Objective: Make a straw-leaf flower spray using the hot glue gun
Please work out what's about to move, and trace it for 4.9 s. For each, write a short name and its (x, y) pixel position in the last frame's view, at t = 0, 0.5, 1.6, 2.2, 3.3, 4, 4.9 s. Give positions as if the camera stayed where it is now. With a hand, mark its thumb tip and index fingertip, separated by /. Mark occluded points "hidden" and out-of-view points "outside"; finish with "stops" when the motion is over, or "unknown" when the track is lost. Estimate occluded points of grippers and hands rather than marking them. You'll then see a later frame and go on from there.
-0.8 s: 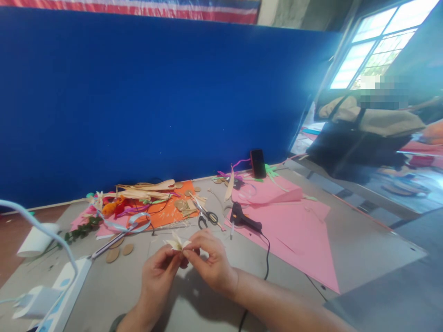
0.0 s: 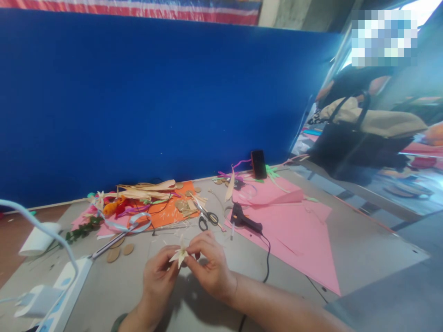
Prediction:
pale straw-leaf flower: (181, 255) (183, 253) (185, 250) (193, 237) (198, 234) (197, 235) (196, 238)
left hand: (182, 255)/(186, 254) (186, 255)/(188, 263) (171, 241)/(167, 238) (171, 218)/(170, 221) (178, 218)/(177, 209) (193, 230)/(186, 237) (192, 230)/(187, 240)
right hand: (185, 253)/(186, 257) (187, 251)/(188, 257) (191, 248)/(189, 252) (198, 236)/(198, 241) (204, 232)/(202, 236) (205, 235)/(201, 237) (201, 237)/(198, 240)

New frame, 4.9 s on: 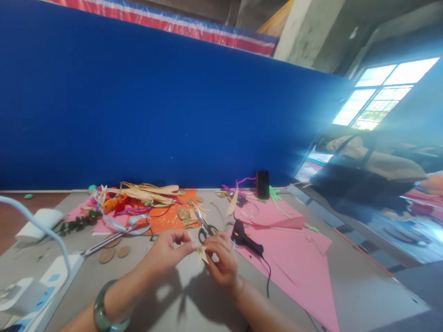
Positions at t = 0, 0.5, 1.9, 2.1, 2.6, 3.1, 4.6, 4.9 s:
pale straw-leaf flower: (201, 252) (203, 248) (197, 243) (196, 242) (196, 242) (198, 240) (201, 251) (201, 251)
left hand: (198, 242)/(192, 252) (199, 241)/(196, 250) (200, 246)/(198, 246) (200, 245)/(197, 245) (199, 244)/(195, 244) (198, 244)/(197, 242) (197, 250)/(201, 255) (196, 249)/(200, 254)

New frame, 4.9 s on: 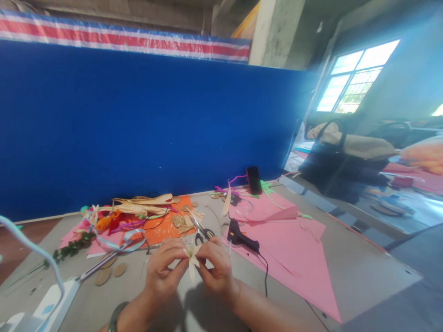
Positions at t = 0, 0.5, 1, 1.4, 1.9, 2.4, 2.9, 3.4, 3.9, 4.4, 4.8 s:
pale straw-leaf flower: (192, 256) (191, 253) (193, 250) (194, 254) (195, 254) (194, 253) (192, 250) (194, 251) (193, 252) (191, 251) (191, 247)
right hand: (197, 256)/(196, 261) (196, 257)/(195, 257) (203, 257)/(200, 252) (200, 256)/(199, 257) (203, 251)/(203, 254) (203, 249)/(205, 253) (201, 254)/(199, 251) (198, 251)/(199, 256) (199, 250)/(200, 257) (198, 248)/(199, 252) (199, 244)/(201, 252)

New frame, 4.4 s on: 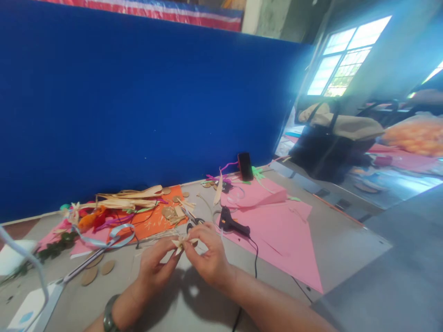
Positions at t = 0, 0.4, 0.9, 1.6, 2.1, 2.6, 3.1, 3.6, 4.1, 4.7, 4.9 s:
pale straw-leaf flower: (180, 243) (180, 239) (180, 239) (180, 241) (179, 244) (179, 243) (177, 241) (178, 242) (182, 247) (187, 256) (180, 246)
left hand: (177, 250)/(182, 246) (180, 243)/(182, 247) (180, 245)/(183, 247) (178, 244)/(181, 246) (175, 247)/(178, 247) (176, 246)/(180, 244) (175, 243)/(176, 239) (176, 244)/(180, 242) (182, 248)/(185, 250) (181, 254)/(188, 251) (176, 246)/(181, 243)
right hand: (187, 240)/(188, 245) (187, 237)/(189, 244) (187, 237)/(190, 247) (187, 238)/(190, 245) (186, 238)/(188, 247) (186, 239)/(186, 247) (187, 244)/(185, 236) (190, 244)/(190, 238) (182, 241)/(187, 244) (186, 233)/(190, 240) (189, 229)/(192, 239)

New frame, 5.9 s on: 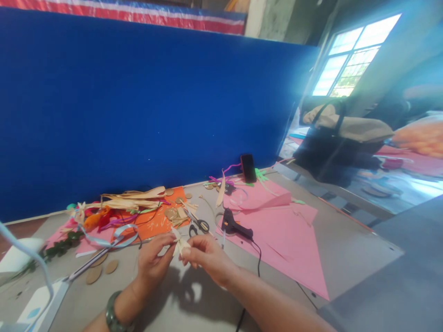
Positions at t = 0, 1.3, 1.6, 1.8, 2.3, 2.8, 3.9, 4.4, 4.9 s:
pale straw-leaf flower: (181, 243) (181, 242) (179, 241) (143, 222) (123, 235) (163, 266) (176, 279) (160, 250) (160, 255)
left hand: (173, 243)/(175, 242) (175, 244)/(178, 243) (172, 242)/(176, 241) (146, 229)/(147, 227) (130, 239)/(130, 241) (156, 267)/(161, 268) (167, 276)/(173, 278) (160, 253)/(163, 254) (159, 259)/(164, 258)
right hand: (180, 251)/(184, 261) (178, 249)/(181, 259) (180, 244)/(183, 257) (185, 235)/(186, 247) (205, 217)/(206, 230) (231, 201)/(230, 213) (177, 211)/(176, 214) (177, 209)/(175, 211) (171, 208)/(173, 212)

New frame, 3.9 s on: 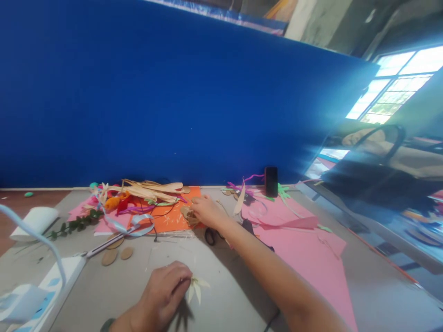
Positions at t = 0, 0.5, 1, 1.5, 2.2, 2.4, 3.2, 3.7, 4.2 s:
pale straw-leaf flower: (195, 284) (177, 248) (179, 254) (182, 266) (182, 280) (183, 282) stops
thin straw strip: hidden hidden (194, 213) (199, 246) (194, 267) stops
left hand: (186, 279)/(192, 282) (178, 252)/(179, 253) (178, 258)/(181, 258) (179, 266)/(183, 268) (179, 275)/(179, 266) (183, 277)/(184, 275) (183, 281)/(189, 282) (186, 279)/(187, 287) (187, 279)/(188, 287)
right hand: (195, 211)/(193, 214) (195, 209)/(192, 211) (192, 207)/(194, 211) (199, 241)/(202, 246) (201, 260)/(200, 264) (202, 264)/(199, 266) (202, 269)/(198, 272) (199, 273)/(199, 272) (197, 270)/(196, 263)

